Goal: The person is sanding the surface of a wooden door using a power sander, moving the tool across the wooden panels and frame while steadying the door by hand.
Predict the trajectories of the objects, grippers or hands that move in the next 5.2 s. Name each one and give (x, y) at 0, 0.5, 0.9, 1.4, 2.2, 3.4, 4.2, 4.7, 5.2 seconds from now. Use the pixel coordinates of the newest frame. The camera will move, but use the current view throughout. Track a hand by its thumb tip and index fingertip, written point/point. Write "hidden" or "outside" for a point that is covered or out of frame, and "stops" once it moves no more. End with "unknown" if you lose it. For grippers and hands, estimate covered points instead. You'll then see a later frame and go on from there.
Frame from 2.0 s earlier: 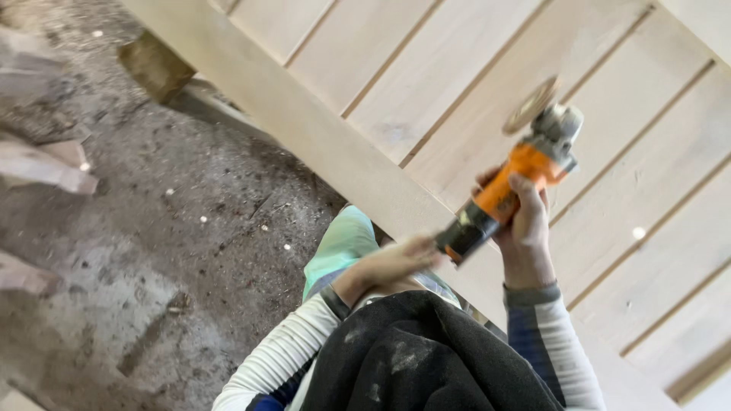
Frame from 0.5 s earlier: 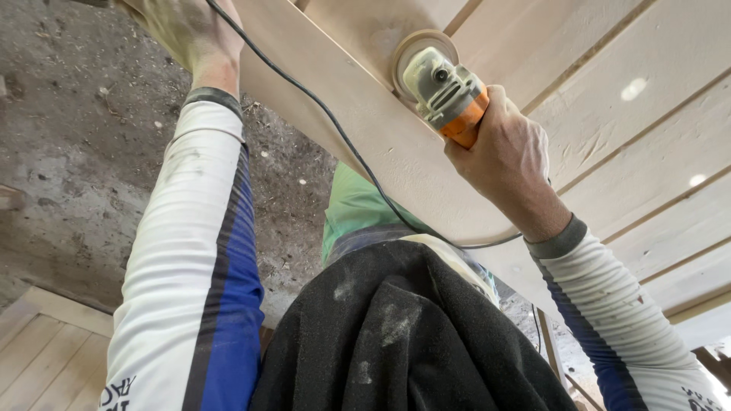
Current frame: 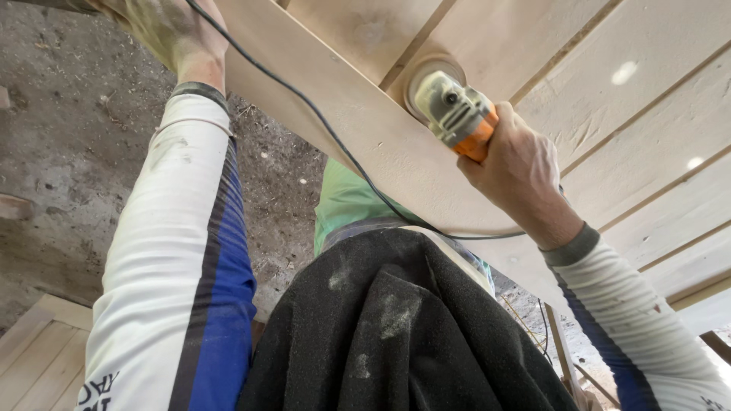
orange and grey corded power sander: (471, 128) (515, 168) (518, 155) (643, 88) outside (666, 32) outside (538, 111) (602, 48)
right hand: (466, 154)/(488, 123) (506, 185)/(533, 152) (503, 176)/(533, 149) (611, 110)/(654, 77) outside (641, 59)/(676, 17) outside (533, 128)/(559, 100) (586, 67)/(615, 31)

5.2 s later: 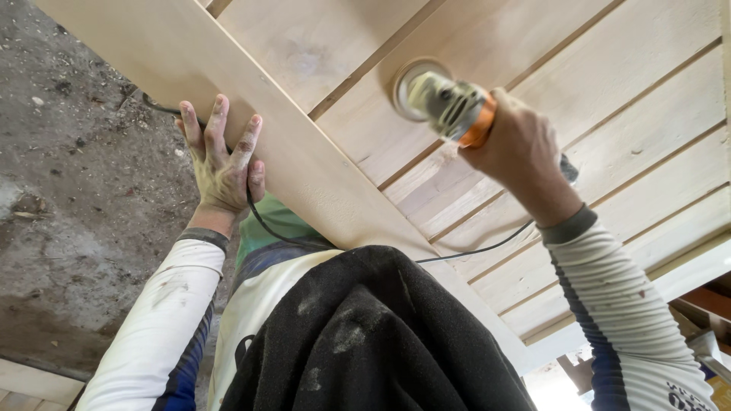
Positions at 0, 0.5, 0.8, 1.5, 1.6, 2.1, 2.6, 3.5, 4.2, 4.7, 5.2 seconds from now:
orange and grey corded power sander: (471, 119) (576, 38) (645, 13) (452, 130) (418, 145) (433, 130) (570, 31) (498, 102) (449, 108) outside (655, 18)
right hand: (459, 134)/(480, 106) (551, 61)/(577, 24) (621, 31)/(648, 5) (441, 152)/(456, 116) (411, 164)/(425, 131) (423, 146)/(445, 119) (543, 62)/(571, 20) (482, 128)/(502, 97) (438, 127)/(450, 86) (580, 23)/outside (615, 54)/(644, 30)

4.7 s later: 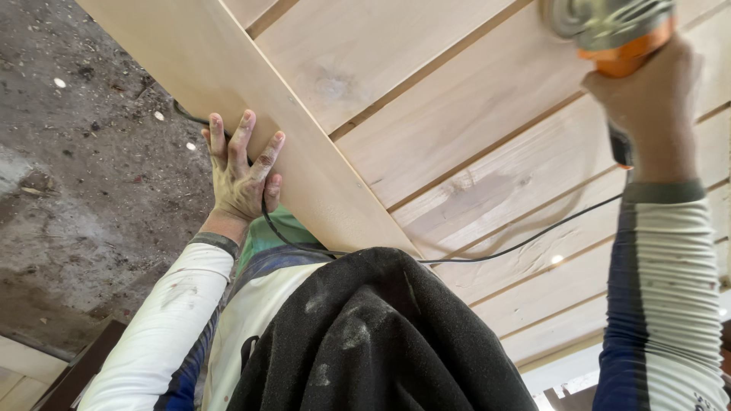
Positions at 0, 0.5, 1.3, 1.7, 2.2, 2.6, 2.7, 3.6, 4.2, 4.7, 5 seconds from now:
orange and grey corded power sander: (624, 48) (670, 76) (460, 197) (627, 118) (661, 85) (459, 157) (445, 152) (454, 138) (421, 126) (443, 104) (377, 140)
left hand: (279, 172)/(284, 136) (278, 172)/(283, 136) (269, 162)/(272, 121) (270, 162)/(273, 121) (268, 159)/(271, 118) (269, 159)/(271, 118) (267, 156)/(269, 116) (264, 165)/(266, 125) (265, 195)/(267, 160) (282, 216)/(284, 184) (287, 219)/(287, 186)
right hand: (596, 76)/(623, 46) (628, 106)/(658, 86) (450, 207)/(475, 188) (599, 138)/(632, 112) (638, 94)/(674, 70) (458, 173)/(475, 145) (448, 169)/(467, 144) (446, 164)/(467, 133) (420, 150)/(440, 116) (427, 133)/(453, 117) (377, 155)/(393, 123)

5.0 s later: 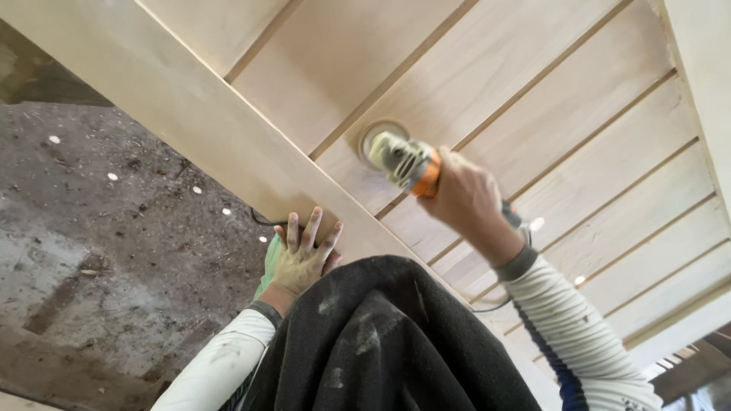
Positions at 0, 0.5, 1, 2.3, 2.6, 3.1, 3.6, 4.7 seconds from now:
orange and grey corded power sander: (421, 172) (595, 51) (466, 139) (435, 201) (445, 220) (477, 245) (377, 165) (511, 159)
left hand: (342, 252)/(342, 222) (344, 254)/(343, 223) (328, 246)/(327, 218) (315, 169)/(277, 149) (318, 164)/(282, 143) (299, 149)/(261, 130) (292, 172)/(249, 168) (296, 171)/(248, 165)
right hand: (422, 185)/(434, 157) (566, 79)/(595, 54) (454, 169)/(477, 143) (429, 231)/(452, 207) (438, 241)/(455, 211) (467, 261)/(489, 233) (392, 189)/(403, 164) (498, 186)/(521, 154)

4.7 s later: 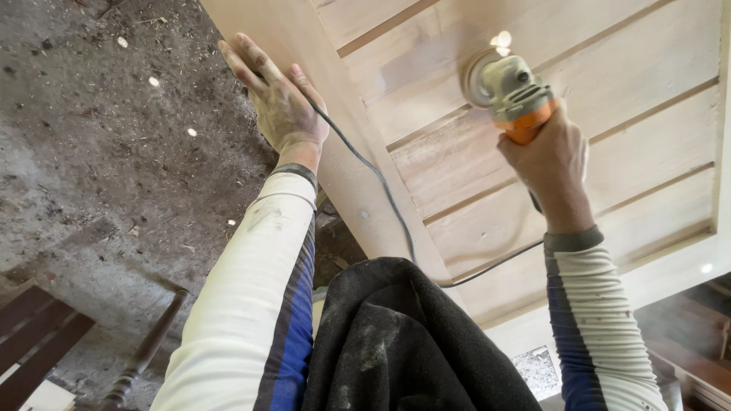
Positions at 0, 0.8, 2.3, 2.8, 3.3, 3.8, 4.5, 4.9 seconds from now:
orange and grey corded power sander: (524, 114) (450, 145) (545, 71) (469, 116) (508, 83) (442, 127) (547, 83) (476, 125)
left hand: (289, 63)/(232, 34) (295, 71)/(243, 42) (296, 69)/(248, 46) (299, 71)/(251, 45) (295, 64)/(241, 39) stops
right hand: (502, 140)/(535, 112) (440, 166)/(464, 143) (519, 98)/(554, 61) (461, 136)/(483, 108) (480, 106)/(518, 78) (439, 148)/(457, 122) (524, 111)/(554, 86) (463, 150)/(489, 116)

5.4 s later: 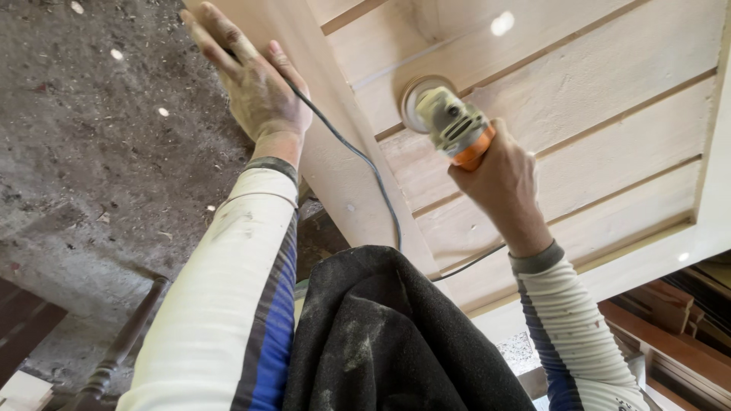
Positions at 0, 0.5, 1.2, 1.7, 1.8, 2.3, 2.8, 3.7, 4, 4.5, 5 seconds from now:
orange and grey corded power sander: (467, 143) (563, 91) (686, 38) (555, 46) (493, 73) (451, 57) (573, 8) (559, 7) (436, 73) outside (617, 15)
left hand: (262, 44)/(205, 13) (262, 49)/(207, 15) (270, 46)/(219, 7) (269, 44)/(207, 8) (269, 41)/(205, 3) (273, 38)/(211, 3) (269, 43)/(214, 1) (282, 29)/outside (292, 27)/outside (289, 25)/outside (286, 28)/outside
right hand: (456, 160)/(477, 130) (539, 110)/(574, 81) (653, 63)/(685, 39) (528, 76)/(563, 43) (475, 105)/(505, 68) (451, 85)/(474, 43) (555, 43)/outside (536, 44)/(562, 18) (445, 99)/(464, 61) (605, 7)/outside (583, 43)/(606, 26)

